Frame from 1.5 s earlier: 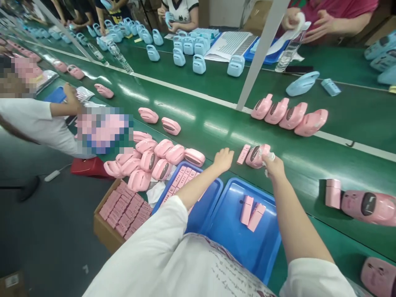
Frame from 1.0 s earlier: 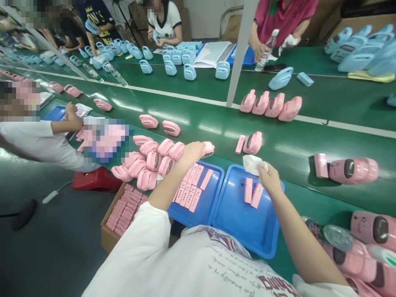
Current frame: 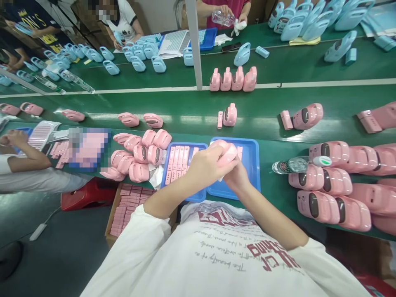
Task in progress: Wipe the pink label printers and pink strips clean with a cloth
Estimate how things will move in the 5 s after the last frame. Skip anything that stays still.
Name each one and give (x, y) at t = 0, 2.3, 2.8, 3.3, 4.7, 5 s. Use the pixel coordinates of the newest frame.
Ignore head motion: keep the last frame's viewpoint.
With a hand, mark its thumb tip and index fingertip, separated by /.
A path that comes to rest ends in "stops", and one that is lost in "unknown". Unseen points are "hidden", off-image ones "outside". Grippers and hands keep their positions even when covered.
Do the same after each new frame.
white cloth: (223, 175) (353, 158) hidden hidden (204, 159) (231, 148)
pink label printer: (225, 154) (230, 169) (232, 164) (234, 158) (207, 146) (210, 149)
clear plastic bottle: (299, 165) (312, 166) hidden hidden (302, 162) (302, 162)
left hand: (234, 162)/(222, 163) (209, 177)/(222, 154) unknown
right hand: (234, 149)/(219, 148) (356, 161)/(358, 156) unknown

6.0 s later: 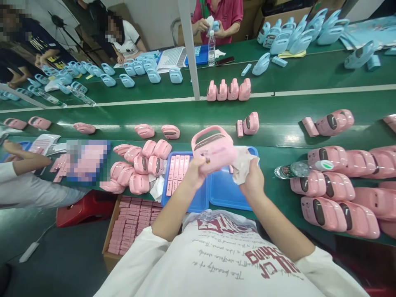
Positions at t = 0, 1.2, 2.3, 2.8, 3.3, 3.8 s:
white cloth: (242, 164) (255, 152) (266, 153) (291, 152) (235, 161) (241, 179)
pink label printer: (214, 150) (232, 173) (240, 175) (244, 172) (229, 174) (213, 143)
left hand: (207, 156)/(210, 148) (234, 187)/(223, 158) (241, 201)/(222, 157) (237, 199)/(222, 154) (229, 178)/(223, 178) (214, 141)/(209, 144)
right hand: (253, 161)/(238, 150) (254, 191)/(245, 160) (289, 159)/(258, 150) (286, 151)/(268, 162) (234, 156)/(236, 165) (235, 169)/(240, 167)

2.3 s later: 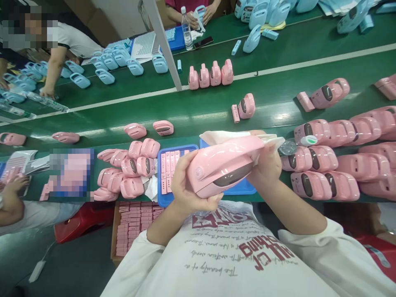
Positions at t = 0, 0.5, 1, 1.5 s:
white cloth: (247, 139) (271, 135) (222, 151) (233, 166)
pink label printer: (223, 167) (226, 163) (218, 165) (200, 135)
left hand: (226, 194)/(200, 151) (223, 192)/(202, 148) (217, 169)/(212, 170) (200, 133)/(196, 137)
right hand: (269, 142)/(240, 137) (264, 135)/(250, 149) (220, 146)/(224, 155) (226, 157)/(231, 155)

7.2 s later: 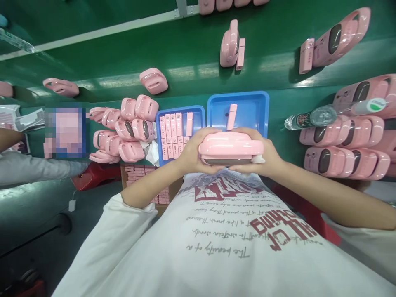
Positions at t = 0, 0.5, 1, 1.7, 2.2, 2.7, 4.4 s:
white cloth: (258, 159) (280, 184) (265, 182) (247, 149) (243, 150) (264, 116) (331, 100)
pink label printer: (231, 148) (238, 167) (226, 165) (214, 140) (210, 129) (200, 135) (261, 108)
left hand: (223, 169)/(219, 129) (223, 186)/(228, 143) (214, 194)/(211, 147) (202, 162)/(202, 118) (202, 155)/(196, 104) (177, 123)/(211, 116) unknown
right hand: (227, 168)/(230, 131) (239, 178)/(233, 139) (227, 181)/(221, 139) (218, 156)/(212, 121) (212, 152)/(215, 111) (274, 100)/(267, 86) (296, 95)/(291, 104)

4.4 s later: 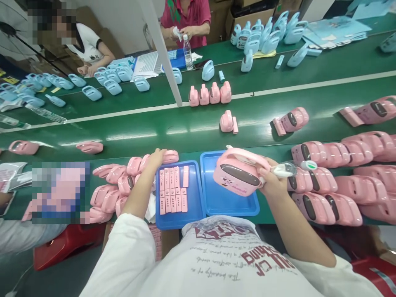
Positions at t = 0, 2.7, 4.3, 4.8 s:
white cloth: (278, 171) hidden (217, 187) (243, 184)
pink label printer: (240, 172) (217, 184) (208, 179) (211, 179)

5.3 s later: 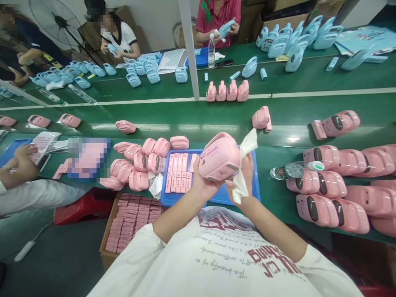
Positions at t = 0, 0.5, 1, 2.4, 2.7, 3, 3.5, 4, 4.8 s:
white cloth: (244, 163) (253, 156) (243, 157) (233, 175) (235, 174) (227, 150) (213, 138) (230, 157) (298, 242)
pink label printer: (219, 158) (223, 156) (222, 164) (205, 144) (199, 121) (197, 122) (200, 120) stops
pink strip: hidden hidden hidden (228, 161) (229, 160) (222, 138) (208, 128) (209, 124) (209, 124)
pink strip: (193, 163) (193, 163) (193, 163) (193, 163) (193, 163) (193, 163) (193, 160) (204, 159) hidden
left hand: (199, 153)/(220, 154) (220, 162)/(214, 149) (212, 156)/(219, 149) (212, 149)/(207, 149) (203, 128)/(201, 128) (198, 125)/(195, 123) (201, 167)/(197, 162) (205, 169)/(204, 159) (278, 198)/(274, 192)
right hand: (225, 184)/(242, 159) (247, 157)/(243, 142) (230, 152)/(220, 155) (224, 166)/(230, 168) (226, 163)/(229, 166) (218, 142)/(222, 145) (208, 132)/(210, 133) (229, 155)/(226, 153) (303, 241)/(296, 235)

